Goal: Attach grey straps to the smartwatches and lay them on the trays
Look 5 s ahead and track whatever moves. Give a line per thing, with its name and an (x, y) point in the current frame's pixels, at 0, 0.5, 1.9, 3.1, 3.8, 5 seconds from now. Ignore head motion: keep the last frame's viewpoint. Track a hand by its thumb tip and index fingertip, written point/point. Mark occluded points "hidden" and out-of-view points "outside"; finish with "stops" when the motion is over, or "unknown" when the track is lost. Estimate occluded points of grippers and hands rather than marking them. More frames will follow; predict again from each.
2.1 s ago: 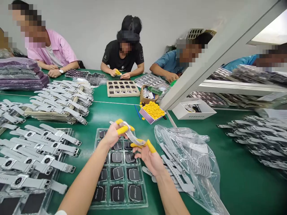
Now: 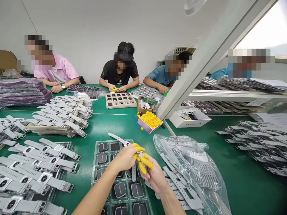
smartwatch with grey strap: (138, 154) (139, 152) hidden (117, 145) stops
square black smartwatch body: (104, 147) (104, 147) (104, 147) hidden (105, 144) (137, 151)
grey perforated watch strap: (135, 170) (133, 169) hidden (110, 142) (105, 138) (105, 138)
left hand: (135, 155)/(146, 152) (133, 154)/(143, 150) (142, 162)/(141, 157) (105, 139)/(108, 138) (104, 144)/(103, 144) (131, 154)/(144, 152)
right hand: (142, 155)/(139, 161) (143, 154)/(144, 160) (142, 157)/(146, 167) (135, 152)/(133, 150) (165, 158)/(166, 157) (140, 154)/(139, 158)

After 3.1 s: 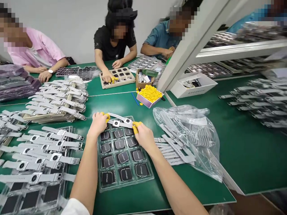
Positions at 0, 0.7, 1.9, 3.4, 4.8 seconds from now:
square black smartwatch body: hidden (104, 124) (135, 126) (111, 110) (139, 125)
grey perforated watch strap: (109, 122) (103, 119) stops
grey watch strap: hidden hidden (141, 140) (126, 121) (140, 139)
left hand: (104, 120)/(107, 119) (103, 125)/(103, 125) (130, 129)/(143, 125) (116, 106)/(113, 109) (139, 129)/(143, 123)
right hand: (135, 127)/(132, 126) (163, 128)/(164, 127) (138, 127)/(137, 131) (136, 129)/(136, 137) (142, 126)/(143, 129)

